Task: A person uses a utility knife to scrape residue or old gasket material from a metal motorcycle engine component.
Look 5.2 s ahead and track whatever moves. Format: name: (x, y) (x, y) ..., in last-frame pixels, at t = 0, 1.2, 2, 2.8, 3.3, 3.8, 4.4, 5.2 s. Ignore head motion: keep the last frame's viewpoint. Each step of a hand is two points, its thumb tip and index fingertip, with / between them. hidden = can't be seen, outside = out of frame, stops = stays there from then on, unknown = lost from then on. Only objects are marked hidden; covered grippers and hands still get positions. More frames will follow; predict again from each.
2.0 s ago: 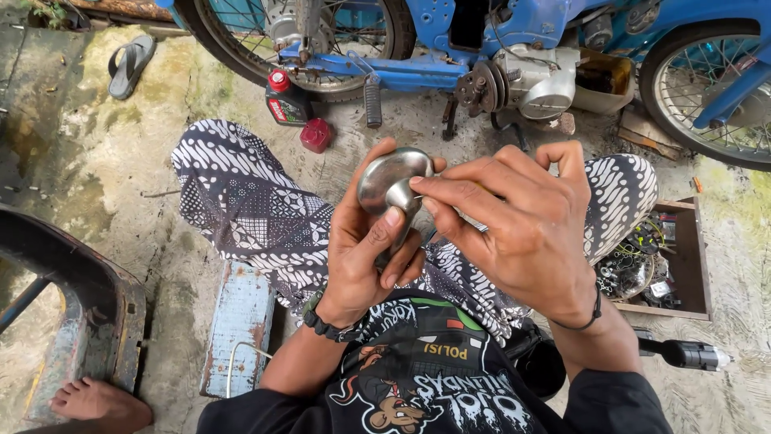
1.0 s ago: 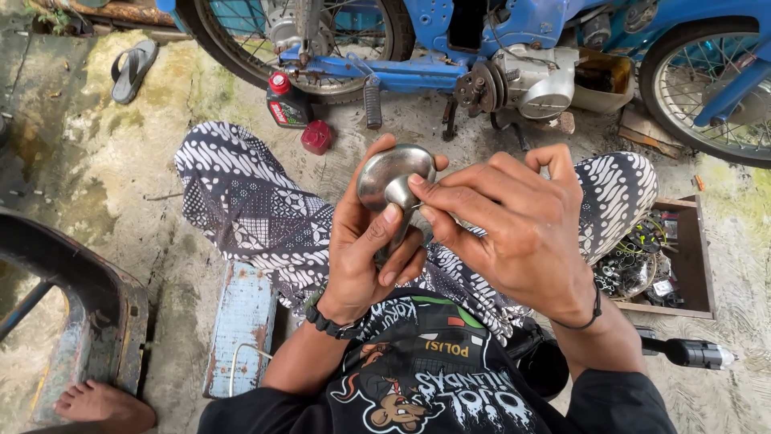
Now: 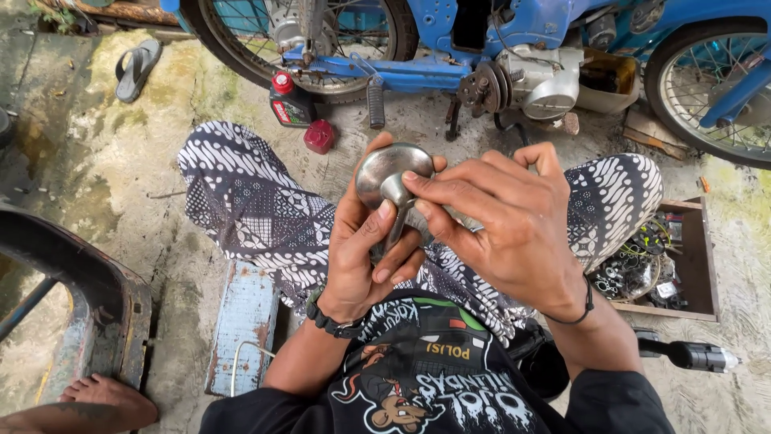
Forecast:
silver metal engine part with round head and tube: (396, 192) (397, 191) (395, 188) (398, 188) (396, 178) (389, 168) (376, 157) (337, 168)
yellow utility knife: hidden hidden (453, 187) (477, 189) (492, 190) (464, 187) (469, 153) (533, 45)
left hand: (390, 209)/(383, 134) (389, 199)/(387, 135) (387, 201)/(379, 136) (384, 194)/(379, 130) (386, 187)/(373, 119) (394, 185)/(369, 111) (377, 177)/(360, 101) (334, 180)/(323, 121)
right hand: (420, 202)/(405, 186) (416, 198)/(406, 184) (423, 185)/(427, 170) (467, 191)/(461, 186) (463, 183)/(460, 186) (431, 189)/(441, 179) (424, 168)/(445, 140) (510, 40)/(528, 13)

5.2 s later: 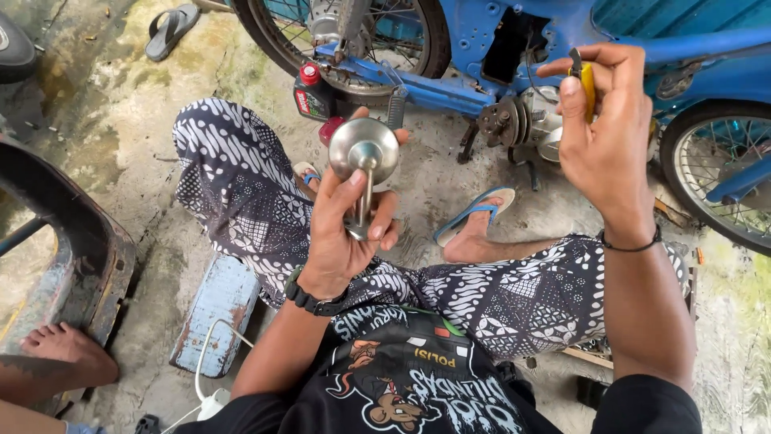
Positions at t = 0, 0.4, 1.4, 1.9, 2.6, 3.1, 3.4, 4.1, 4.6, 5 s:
silver metal engine part with round head and tube: (364, 165) (358, 158) (395, 184) (385, 191) (401, 197) (405, 203) (403, 204) (398, 199) stops
yellow utility knife: (584, 87) (662, 73) (457, 203) (441, 219) (457, 224) (460, 233) (459, 233) (456, 229) stops
left hand: (361, 177)/(360, 116) (345, 165)/(351, 116) (390, 196)/(382, 126) (378, 201)/(373, 136) (400, 212)/(392, 144) (407, 221)/(400, 156) (406, 219)/(397, 156) (393, 213)/(388, 145) (395, 215)/(388, 146) (382, 209)/(382, 146)
right hand: (562, 77)/(587, 55) (636, 47)/(652, 22) (462, 212)/(459, 177) (448, 226)/(445, 187) (464, 229)/(464, 193) (472, 238)/(469, 204) (469, 241)/(464, 206) (465, 234)/(460, 201) (465, 229)/(464, 200) (461, 226)/(463, 199)

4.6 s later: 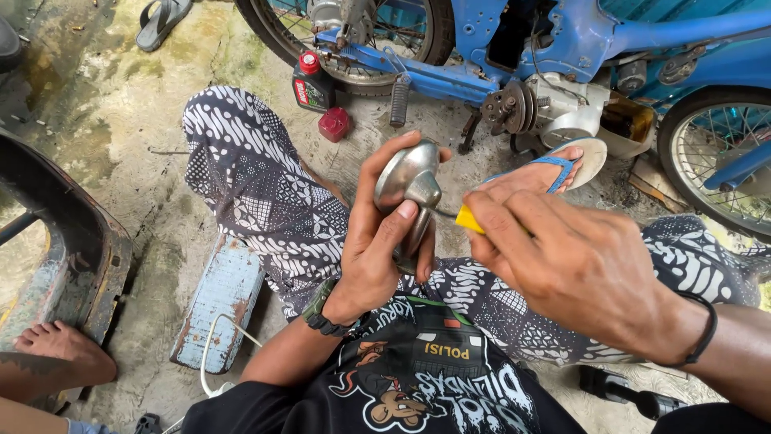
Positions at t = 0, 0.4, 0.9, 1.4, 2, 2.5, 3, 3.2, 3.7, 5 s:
silver metal engine part with round head and tube: (413, 188) (410, 187) (409, 190) (409, 187) (407, 189) (407, 189) (405, 187) (404, 187) (406, 184) (401, 202)
yellow utility knife: (471, 219) (472, 216) (468, 219) (468, 214) (462, 217) (459, 220) (449, 229) (452, 223) (448, 227) (451, 153)
left hand: (412, 206)/(405, 134) (401, 199)/(400, 133) (395, 200)/(403, 137) (393, 199)/(402, 132) (395, 206)/(405, 138) (394, 201)/(406, 134) (397, 203)/(407, 134) (397, 203)/(408, 133) (400, 202)/(407, 132) (354, 190)/(407, 110)
right hand: (484, 221)/(483, 190) (479, 218)/(482, 190) (477, 223)/(477, 194) (479, 217)/(479, 186) (476, 218)/(479, 194) (472, 225)/(470, 192) (460, 236)/(464, 206) (464, 228)/(467, 198) (460, 236)/(459, 204) (470, 197)/(420, 146)

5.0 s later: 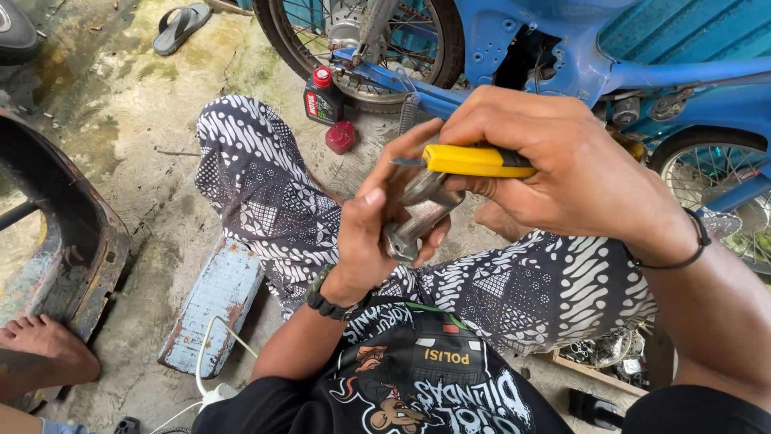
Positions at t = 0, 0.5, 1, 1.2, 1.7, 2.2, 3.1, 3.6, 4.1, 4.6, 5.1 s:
silver metal engine part with round head and tube: (424, 205) (411, 169) (415, 152) (415, 148) (417, 150) (421, 151) (427, 154) (426, 158) (423, 157) (425, 152) (422, 161)
yellow utility knife: (476, 162) (500, 128) (500, 203) (494, 201) (490, 213) (489, 213) (467, 231) (471, 229) (481, 218) (469, 228) (478, 221)
left hand: (383, 190)/(432, 121) (372, 167)/(408, 110) (378, 162)/(411, 102) (381, 171)/(408, 102) (388, 174)/(404, 104) (395, 170)/(407, 104) (390, 180)/(405, 108) (388, 187)/(406, 114) (392, 188)/(400, 110) (389, 187)/(403, 107) (390, 196)/(399, 114)
right hand: (490, 204)/(450, 153) (479, 146)/(461, 85) (483, 228)/(518, 181) (493, 218)/(507, 170) (495, 230)/(503, 190) (495, 226)/(500, 185) (486, 254)/(483, 210) (492, 255)/(480, 209) (499, 242)/(494, 194) (490, 254)/(478, 207) (497, 243)/(492, 201)

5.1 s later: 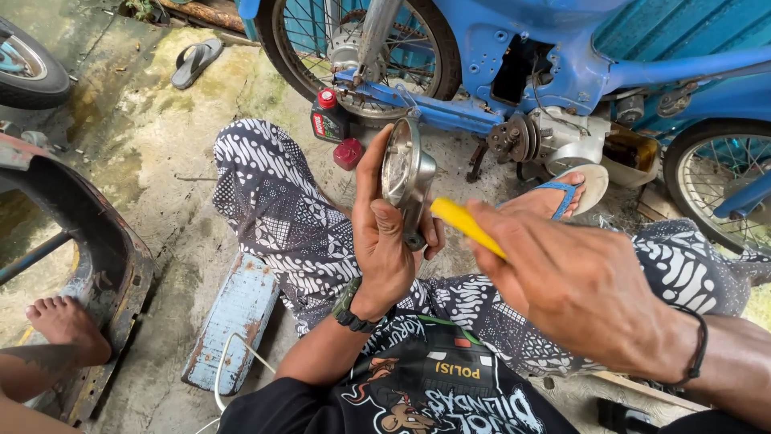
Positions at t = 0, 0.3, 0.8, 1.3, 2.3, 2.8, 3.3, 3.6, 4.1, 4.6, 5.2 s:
yellow utility knife: (466, 225) (462, 225) (455, 233) (464, 231) (460, 229) (460, 213) (464, 211) (457, 219) (461, 203) (460, 212) (458, 218)
left hand: (377, 207)/(386, 130) (373, 209)/(381, 129) (369, 205)/(384, 127) (365, 201)/(385, 128) (360, 196)/(385, 124) (361, 187)/(387, 124) (362, 195)/(386, 127) (362, 202)/(383, 128) (366, 202)/(383, 128) (373, 205)/(387, 126) (374, 205)/(387, 132)
right hand: (487, 246)/(478, 206) (480, 245)/(473, 206) (479, 257)/(466, 214) (487, 253)/(476, 215) (484, 247)/(473, 211) (481, 234)/(471, 192) (486, 228)/(481, 190) (479, 231)/(472, 195) (489, 220)/(476, 178) (482, 235)/(473, 193) (483, 237)/(472, 196)

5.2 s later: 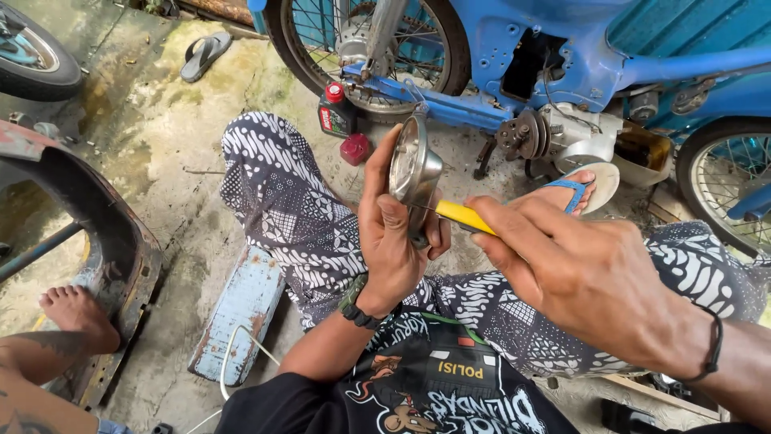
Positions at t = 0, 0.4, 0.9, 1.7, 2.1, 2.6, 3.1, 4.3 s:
silver metal engine part with round head and tube: (416, 171) (415, 169) (414, 164) (444, 180) (465, 195) (426, 174) (422, 188) (413, 203)
yellow utility knife: (466, 218) (465, 219) (521, 198) (510, 151) (471, 173) (452, 212) (474, 208) (463, 233)
left hand: (381, 203)/(396, 129) (384, 203)/(394, 127) (381, 172)/(427, 159) (412, 168)/(476, 171) (406, 160)/(482, 167) (408, 165)/(436, 145) (426, 198)/(433, 151) (389, 196)/(407, 191)
right hand: (490, 237)/(480, 196) (488, 239)/(483, 196) (502, 228)/(522, 171) (479, 176)/(484, 121) (490, 185)/(453, 148) (465, 210)/(444, 182) (475, 217)/(473, 180) (463, 239)/(462, 200)

